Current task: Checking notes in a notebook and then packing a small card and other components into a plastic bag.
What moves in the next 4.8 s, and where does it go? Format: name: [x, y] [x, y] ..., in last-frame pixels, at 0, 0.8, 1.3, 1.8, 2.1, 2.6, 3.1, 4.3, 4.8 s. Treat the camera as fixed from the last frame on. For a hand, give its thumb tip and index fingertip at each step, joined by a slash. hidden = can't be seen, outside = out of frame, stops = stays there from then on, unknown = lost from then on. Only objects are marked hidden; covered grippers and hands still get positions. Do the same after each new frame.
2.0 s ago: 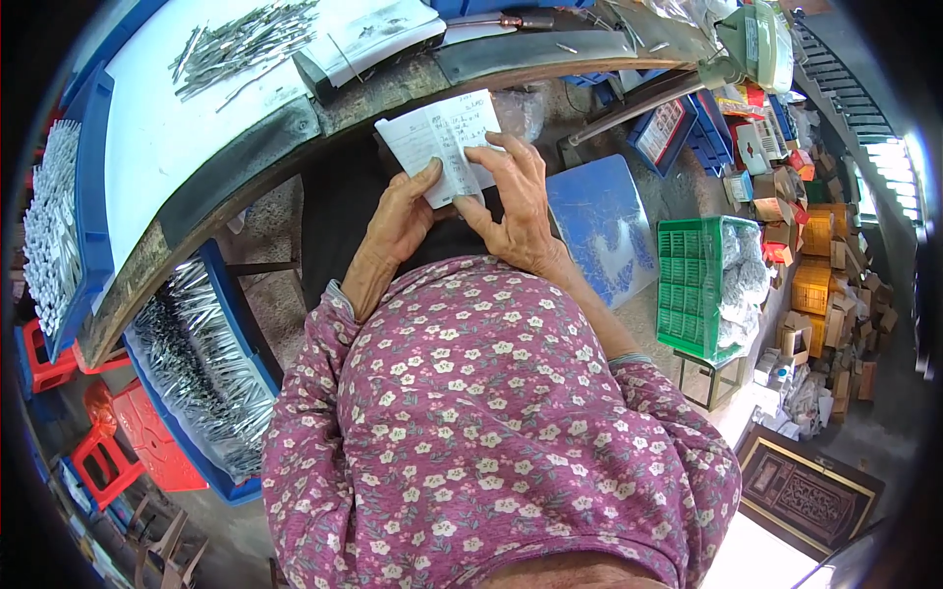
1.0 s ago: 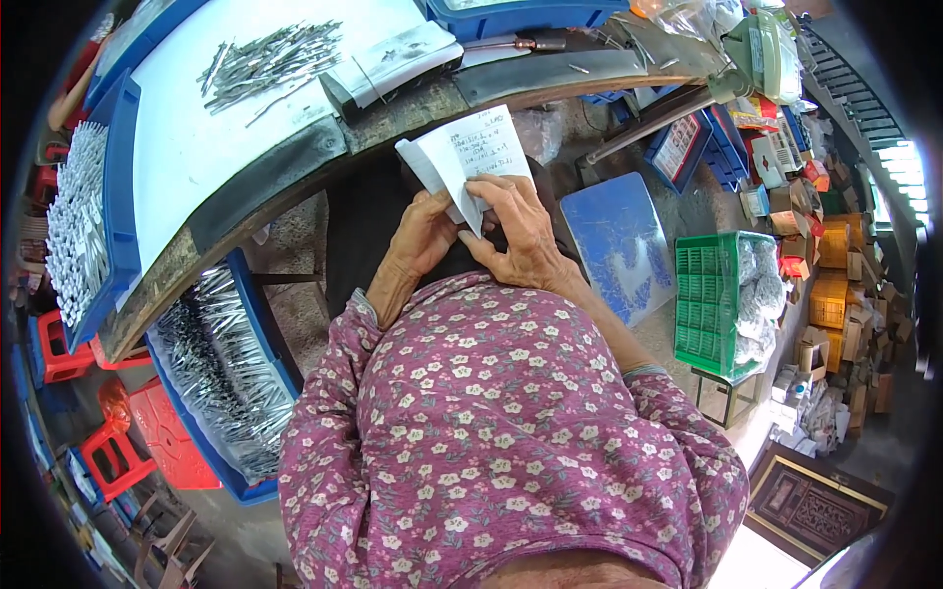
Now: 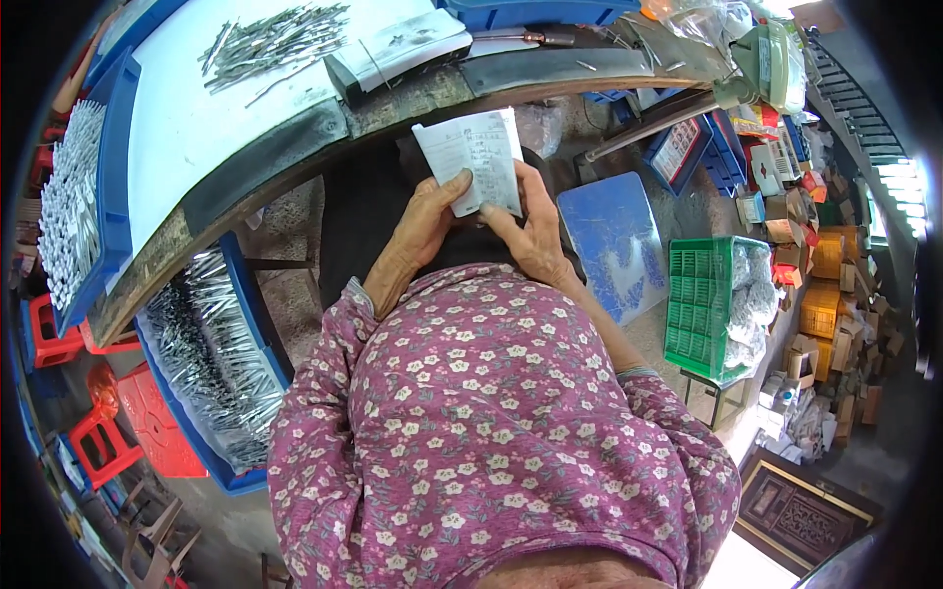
right hand: [487, 213]/[498, 170] [508, 196]/[506, 168] [492, 209]/[496, 175] [542, 184]/[541, 166] [556, 172]/[551, 153] [538, 179]/[534, 152] [528, 182]/[534, 151] [509, 204]/[517, 174] [520, 194]/[514, 176]

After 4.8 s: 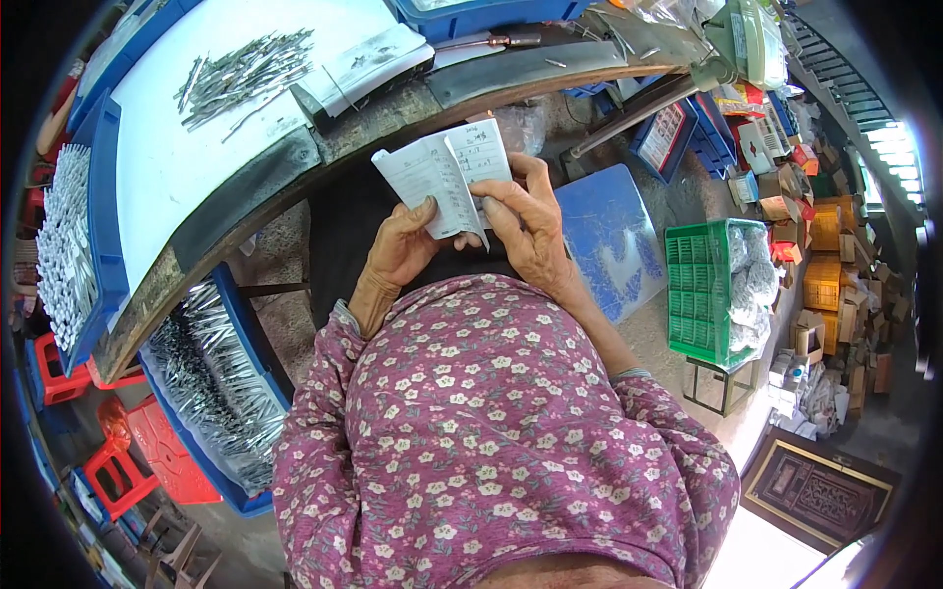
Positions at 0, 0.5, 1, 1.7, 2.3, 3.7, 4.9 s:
small white notebook: [445, 175] [456, 176] [465, 176] [459, 183] [459, 183] [456, 175] [448, 177]
left hand: [426, 194]/[458, 183] [439, 201]/[463, 190] [475, 231]/[456, 169] [442, 204]/[454, 176] [439, 200]/[451, 175] [434, 199]/[444, 175] [425, 197]/[446, 173]
right hand: [488, 206]/[480, 188] [482, 211]/[475, 184] [478, 213]/[472, 179] [524, 188]/[530, 138] [512, 190]/[500, 160] [469, 216]/[480, 177] [504, 189]/[510, 148]

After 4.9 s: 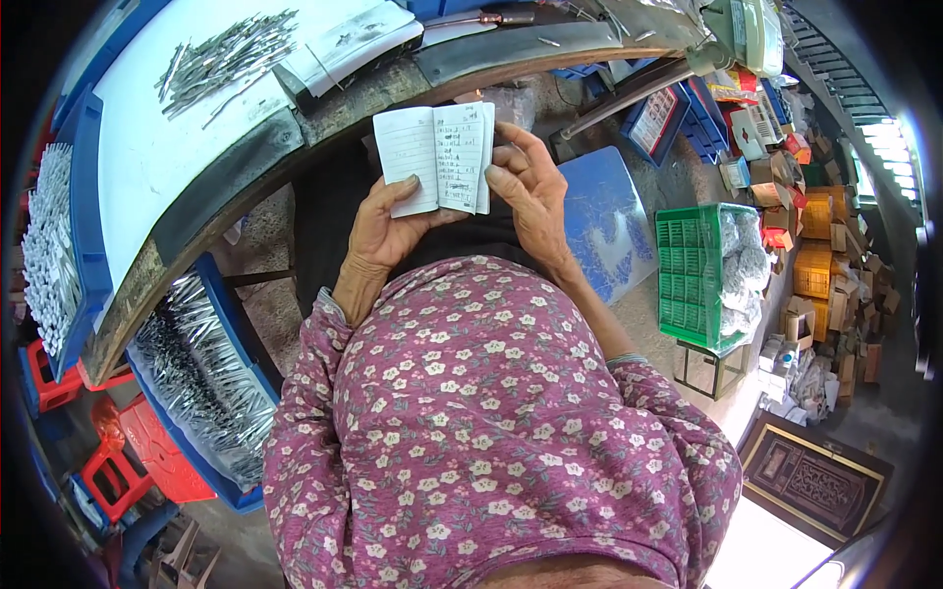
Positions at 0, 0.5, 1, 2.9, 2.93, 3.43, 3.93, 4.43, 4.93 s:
left hand: [411, 179]/[432, 154] [416, 183]/[434, 159] [418, 184]/[431, 156] [426, 183]/[417, 139] [427, 184]/[416, 139] [430, 190]/[411, 138] [431, 194]/[410, 139] [425, 200]/[415, 147] [422, 196]/[425, 157]
right hand: [495, 169]/[500, 128] [466, 180]/[489, 134] [459, 187]/[493, 127] [439, 199]/[450, 146] [439, 201]/[450, 146] [442, 203]/[448, 145] [457, 197]/[458, 144] [422, 224]/[429, 152] [413, 247]/[416, 171]

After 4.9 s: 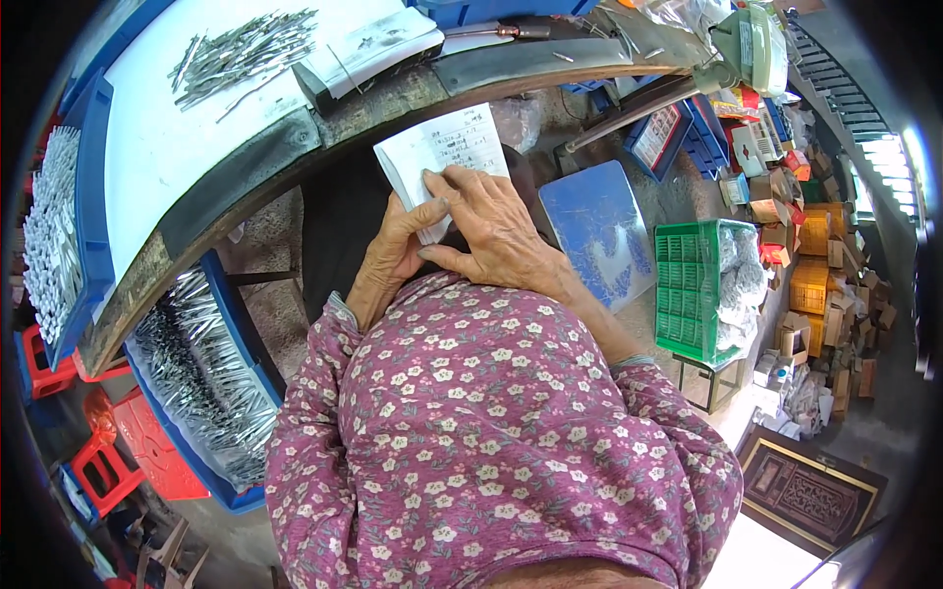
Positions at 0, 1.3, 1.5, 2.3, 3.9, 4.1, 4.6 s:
small white notebook: [443, 159] [451, 171] [450, 172] [450, 173] [453, 176] [452, 176] [464, 179]
left hand: [442, 203]/[445, 165] [440, 196]/[451, 160] [439, 195]/[449, 159] [434, 191]/[449, 159] [427, 193]/[448, 165] [428, 194]/[447, 166] [457, 203]/[464, 170]
right hand: [431, 254]/[437, 178] [531, 174]/[533, 158] [527, 171]/[519, 161] [500, 181]/[501, 158] [492, 195]/[499, 158] [490, 197]/[500, 156] [475, 197]/[493, 163]

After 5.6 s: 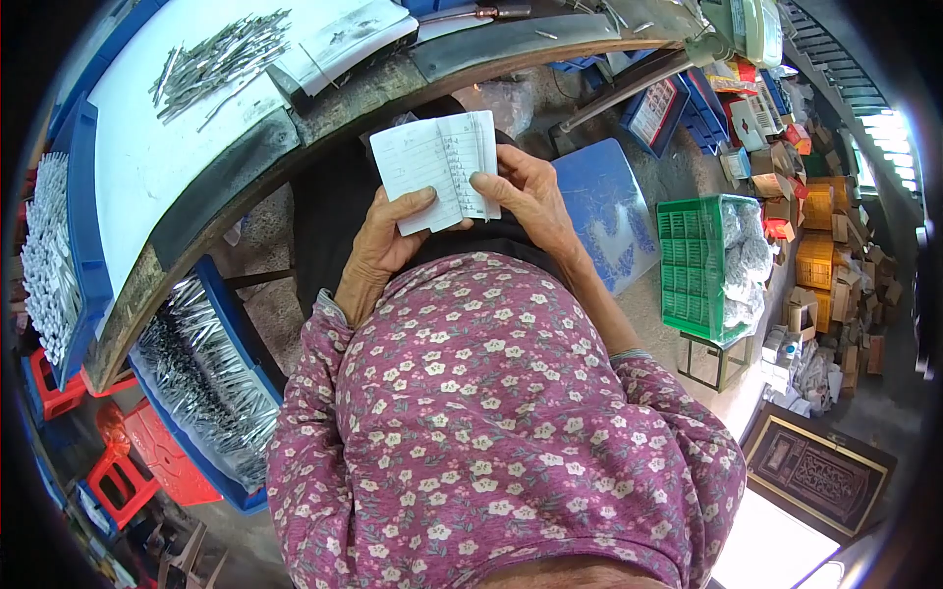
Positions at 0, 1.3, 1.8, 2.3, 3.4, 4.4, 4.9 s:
left hand: [432, 190]/[442, 160] [473, 214]/[450, 160] [450, 204]/[447, 170] [433, 200]/[444, 164] stops
right hand: [479, 178]/[469, 158] [443, 195]/[447, 173] [471, 179]/[464, 166] [504, 170]/[482, 155] [503, 171]/[484, 154] [490, 174]/[493, 136] [521, 147]/[500, 134]

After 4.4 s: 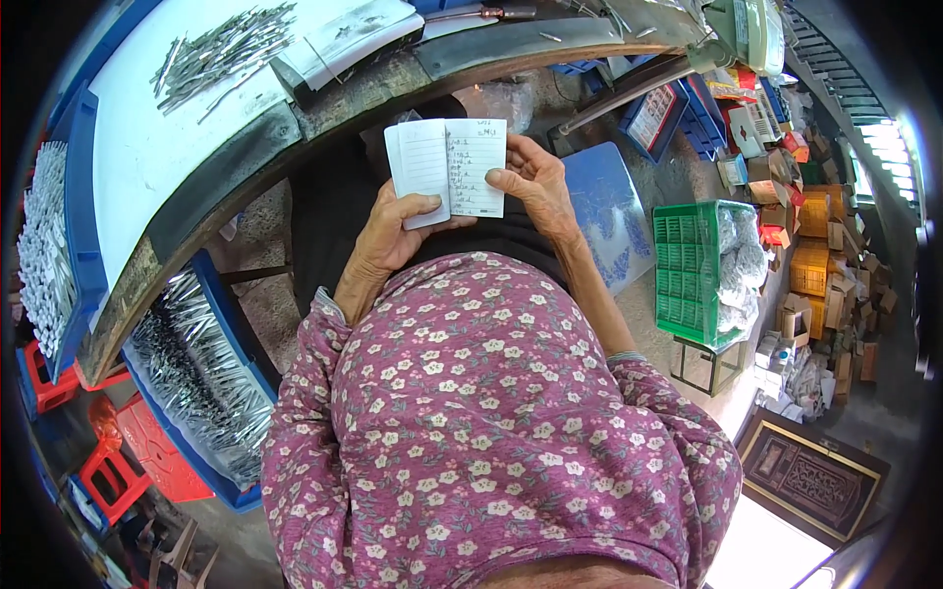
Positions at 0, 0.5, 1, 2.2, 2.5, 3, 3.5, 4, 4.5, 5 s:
left hand: [434, 198]/[445, 163] [433, 196]/[446, 162] [433, 199]/[447, 164] [431, 197]/[444, 161] [428, 197]/[443, 162] [438, 199]/[450, 172] [446, 192]/[424, 135] [457, 197]/[453, 177] [447, 191]/[442, 181] [442, 188]/[441, 176]
right hand: [490, 175]/[493, 137] [522, 149]/[500, 134] [513, 149]/[498, 135] [508, 159]/[517, 126] [502, 168]/[504, 136] [473, 182]/[482, 148] stops

